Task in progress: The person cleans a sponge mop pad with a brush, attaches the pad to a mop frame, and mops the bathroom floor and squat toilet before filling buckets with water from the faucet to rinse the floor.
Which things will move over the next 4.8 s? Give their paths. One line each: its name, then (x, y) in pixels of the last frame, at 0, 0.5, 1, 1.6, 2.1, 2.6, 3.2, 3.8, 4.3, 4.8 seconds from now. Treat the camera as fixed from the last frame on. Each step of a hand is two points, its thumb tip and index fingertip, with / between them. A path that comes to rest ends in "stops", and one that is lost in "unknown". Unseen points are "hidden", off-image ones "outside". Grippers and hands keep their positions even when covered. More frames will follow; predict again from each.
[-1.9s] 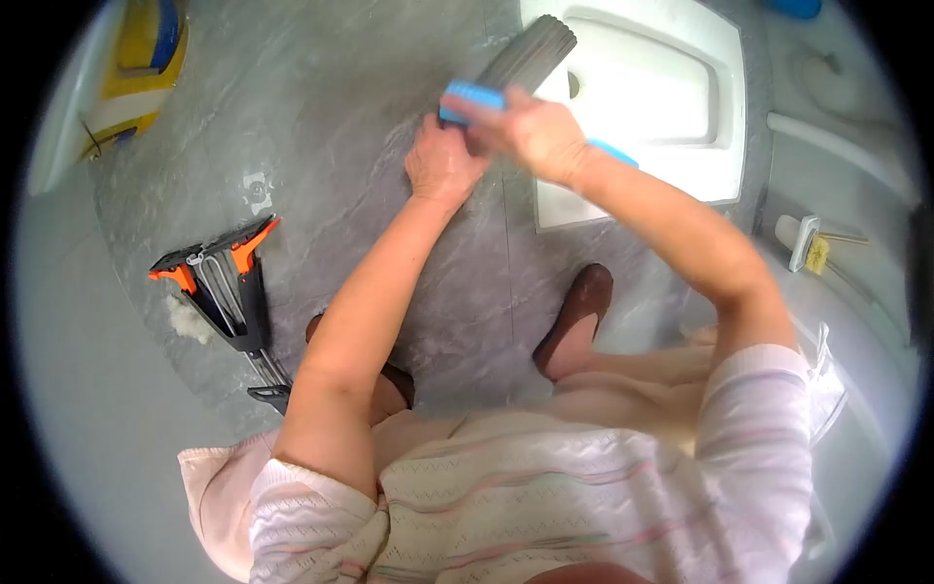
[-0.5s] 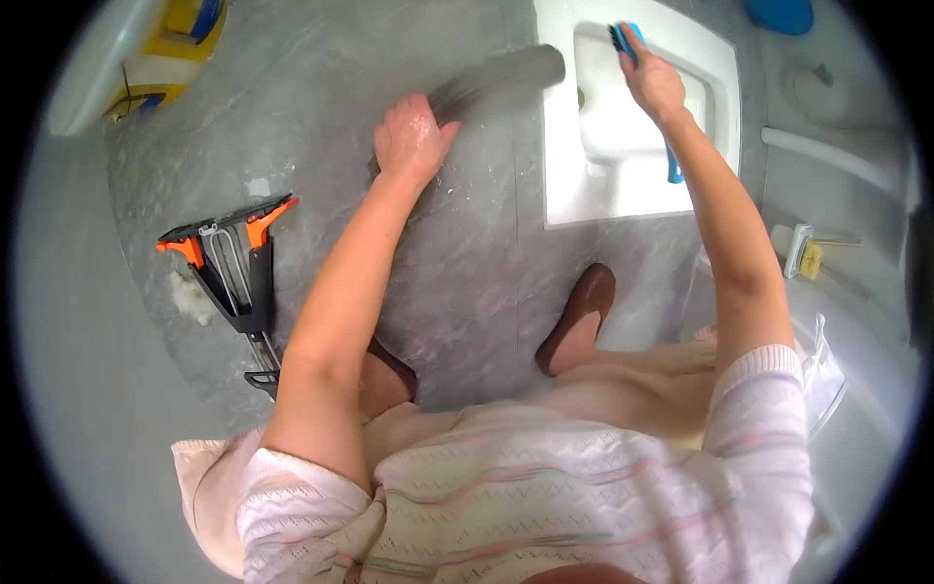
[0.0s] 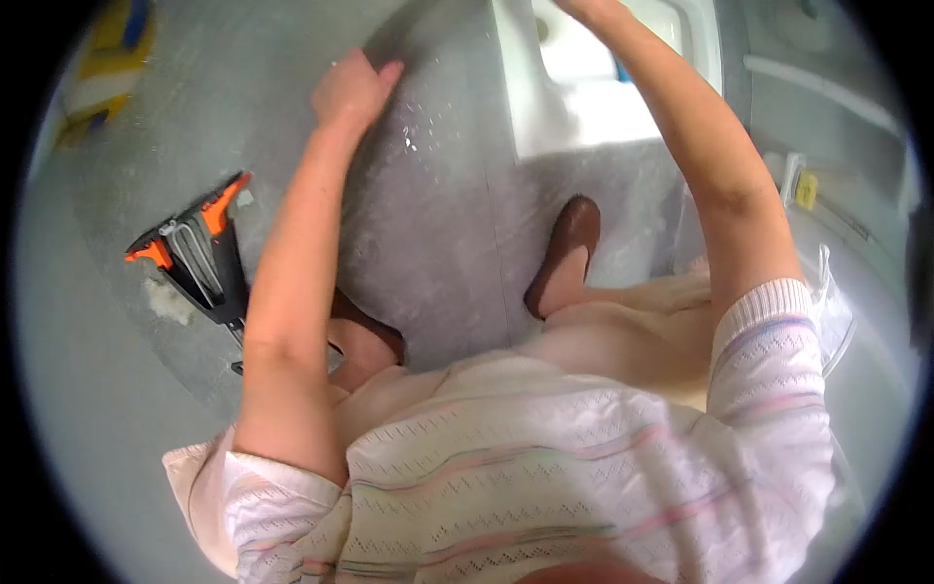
gray sponge mop pad: (391, 47) (390, 46) (420, 46) (403, 66) (396, 56) (383, 58) (376, 54) (353, 40) (306, 62) (286, 72)
blue scrub brush: (619, 66) (482, 22) (542, 20) (557, 40) (413, 28) (417, 17) outside (477, 145) (444, 159) (444, 159)
black and orange mop frame with metal handle: (212, 285) (212, 285) (212, 285) (212, 285) (212, 285) (212, 285) (212, 285) (212, 285) (212, 285) (221, 301)
left hand: (398, 67)/(363, 65) (406, 64)/(371, 68) (420, 83)/(390, 88) (393, 66)/(393, 54) (401, 59)/(386, 41) (393, 49)/(389, 42) (384, 47)/(377, 48) (364, 41)/(358, 2) (125, 121)/(112, 130) (174, 258)/(165, 255)
right hand: outside (433, 12)/(442, 10) outside outside (400, 43)/(387, 9) (401, 42)/(376, 12) outside (432, 128)/(448, 85) (323, 83)/(265, 60) (263, 54)/(272, 63)

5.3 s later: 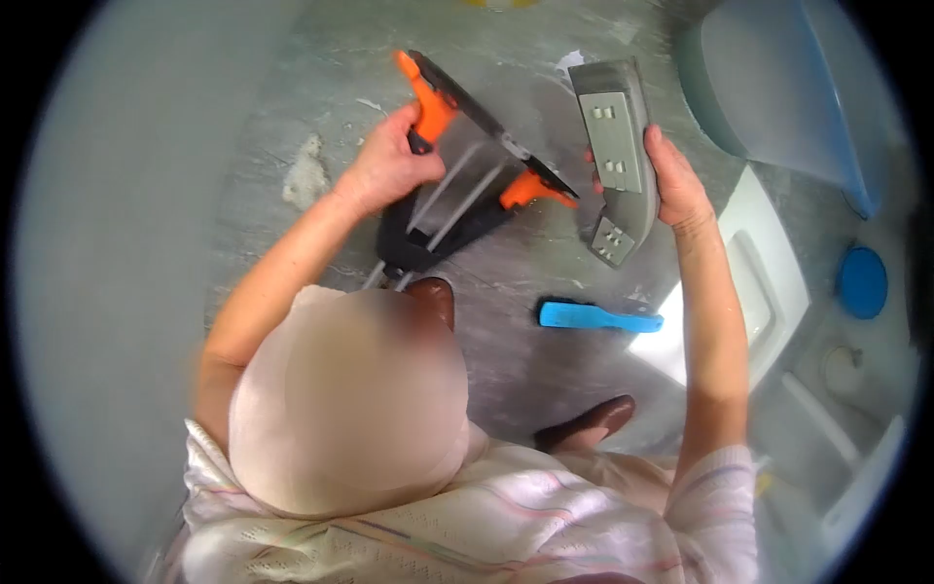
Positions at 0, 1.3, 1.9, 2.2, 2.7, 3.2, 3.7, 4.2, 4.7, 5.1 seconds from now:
gray sponge mop pad: (619, 158) (518, 131) (484, 140) (517, 164) (514, 157) (481, 130) (476, 166) (503, 185) stops
black and orange mop frame with metal handle: (416, 241) (429, 265) (421, 269) (423, 273) (421, 275) (415, 266) (438, 261) (451, 274) (460, 275) (466, 271)
left hand: (441, 164)/(446, 126) (427, 218)/(435, 191) (427, 212)/(432, 187) (428, 210)/(441, 178) (424, 211)/(438, 176) (431, 200)/(444, 171) (425, 120)/(437, 137) (426, 128)/(433, 147) (422, 123)/(434, 143) (423, 123)/(440, 138)
right hand: (651, 125)/(601, 124) (524, 93)/(490, 112) (466, 123)/(482, 120) (476, 107)/(472, 136) (497, 113)/(486, 134) (454, 82)/(463, 104) (444, 123)/(452, 124) (564, 233)/(547, 211) (544, 221)/(541, 215) (546, 224)/(539, 217)

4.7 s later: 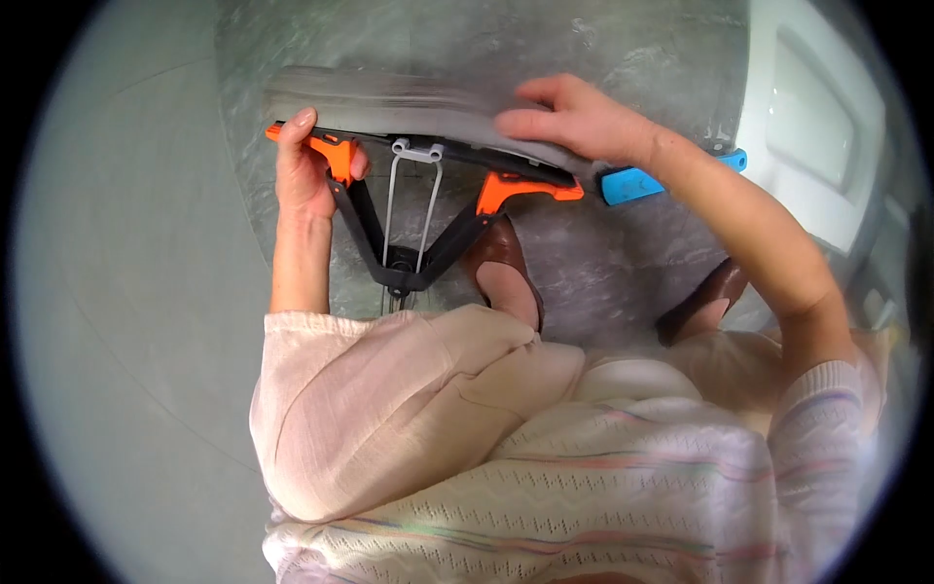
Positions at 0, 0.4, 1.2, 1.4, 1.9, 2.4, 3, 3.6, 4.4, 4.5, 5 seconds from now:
gray sponge mop pad: (430, 114) (433, 114) (424, 120) (430, 125) (430, 117) (428, 123) (409, 111) (420, 108) (401, 102) (402, 106) (386, 101)
black and orange mop frame with metal handle: (403, 267) (404, 264) (406, 260) (404, 263) (401, 266) (403, 260) (396, 275) (395, 289) (398, 282) (395, 286) (398, 274)
left hand: (307, 113)/(341, 117) (305, 115)/(343, 109) (306, 118)/(346, 106) (312, 120)/(348, 113) (308, 115)/(342, 116) (311, 111)/(351, 101) (285, 122)/(325, 114) (321, 161)/(294, 140) (452, 149)/(473, 93) (450, 150)/(468, 84) (380, 233)/(363, 217)
right hand: (503, 133)/(511, 119) (507, 134)/(511, 121) (491, 147)/(504, 125) (519, 159)/(513, 128) (491, 146)/(488, 109) (488, 167)/(509, 134) (484, 161)/(452, 80) (510, 140)/(493, 50) (524, 158)/(505, 91) (526, 157)/(510, 88) (445, 143)/(421, 84)

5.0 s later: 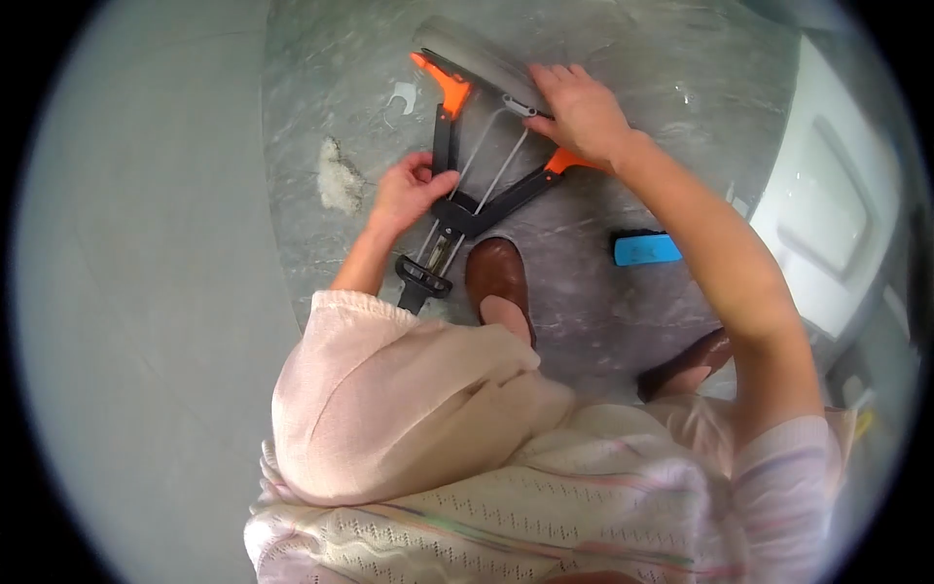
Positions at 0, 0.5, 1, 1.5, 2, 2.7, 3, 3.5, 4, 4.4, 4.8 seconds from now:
gray sponge mop pad: (504, 73) (505, 58) (514, 68) (503, 71) (623, 105) (615, 144) (727, 146) (659, 135) (633, 338) (679, 295) (773, 213)
blue scrub brush: (649, 248) (649, 248) (665, 252) (509, 274) (538, 267) stops
black and orange mop frame with metal handle: (458, 213) (458, 212) (472, 208) (454, 213) (528, 249) (517, 387) (569, 429) (487, 509) (475, 547) (506, 535) (559, 482)
left hand: (452, 176)/(436, 163) (459, 185)/(451, 176) (468, 189)/(463, 179) (461, 191)/(449, 185) (525, 289)/(491, 214) (400, 577)/(420, 537) outside/(476, 562) outside outside outside outside
right hand: (536, 119)/(534, 71) (543, 109)/(545, 51) (689, 252)/(681, 230) (541, 301)/(549, 266) (482, 271)/(473, 262) (577, 290)/(560, 299) (645, 260)/(642, 302) (677, 363)/(684, 382) outside (473, 580)/outside (695, 298)/(671, 332)

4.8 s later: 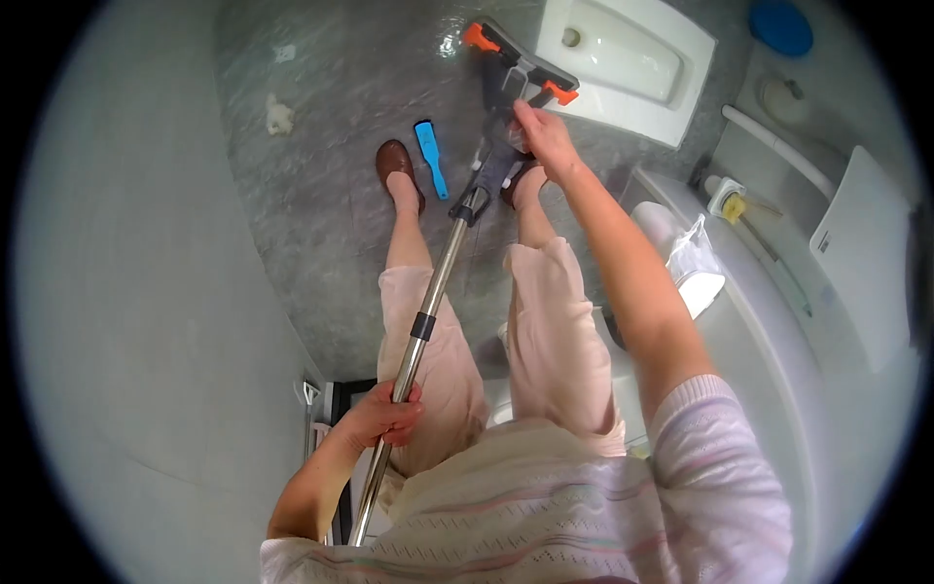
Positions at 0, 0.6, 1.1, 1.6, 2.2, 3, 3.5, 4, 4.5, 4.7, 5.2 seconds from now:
gray sponge mop pad: (525, 51) (468, 57) (463, 60) (499, 49) (600, 42) hidden hidden hidden (895, 189) (853, 233) (797, 197)
black and orange mop frame with metal handle: (476, 197) (444, 222) (441, 223) (455, 188) (479, 222) (557, 488) outside (689, 560) (638, 286) (666, 292) (670, 239)
left hand: (420, 410)/(410, 402) (441, 379)/(429, 377) (438, 369)/(428, 367) (424, 415)/(413, 409) (374, 447)/(363, 439) unknown
right hand: (516, 103)/(515, 129) (437, 267)/(457, 272) (424, 267)/(444, 272) (520, 120)/(525, 118) (547, 119)/(510, 127) (569, 508)/(561, 446) outside unknown

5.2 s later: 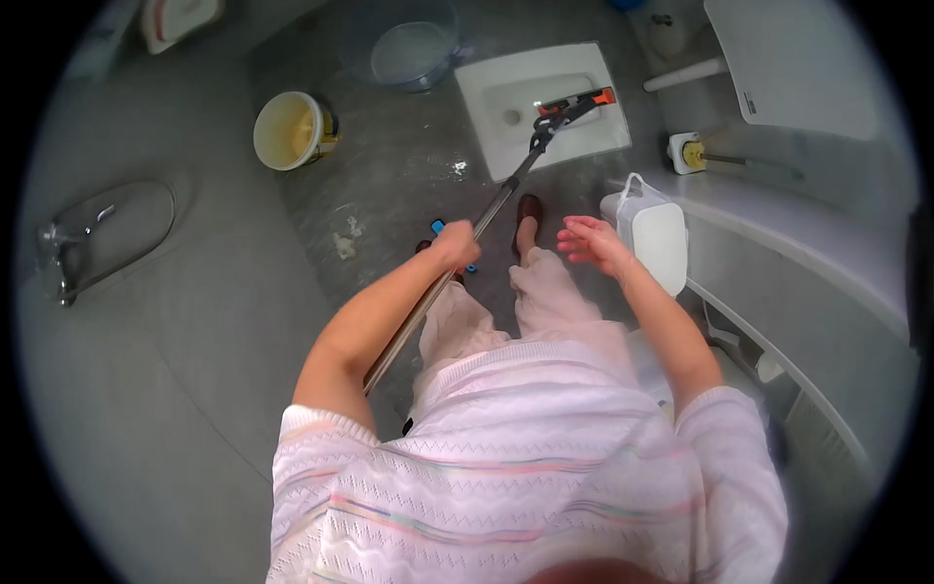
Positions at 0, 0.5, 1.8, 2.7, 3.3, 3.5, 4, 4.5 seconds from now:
gray sponge mop pad: (574, 98) (596, 95) (525, 62) (534, 71) (543, 78) (550, 75) (571, 71) (592, 74)
black and orange mop frame with metal handle: (504, 193) (555, 195) (576, 114) (581, 133) (585, 150) (583, 151) (588, 154) (590, 165)
translucent blue bucket: (401, 41) (401, 41) (401, 41) (406, 69) (408, 90) (420, 90) (480, 76) (522, 78)
left hand: (469, 249)/(465, 251) (572, 181)/(565, 185) (394, 122)/(396, 127) (430, 126)/(437, 129) (347, 71)/(340, 67) (347, 97)/(346, 99) (429, 104)/(425, 102) (498, 86)/(492, 86)
right hand: (570, 223)/(566, 221) (610, 224)/(586, 231) (674, 246)/(664, 252) (649, 257)/(649, 258) (634, 284)/(637, 288) (624, 290)/(626, 288) (616, 300)/(617, 300) (608, 303)/(610, 306)

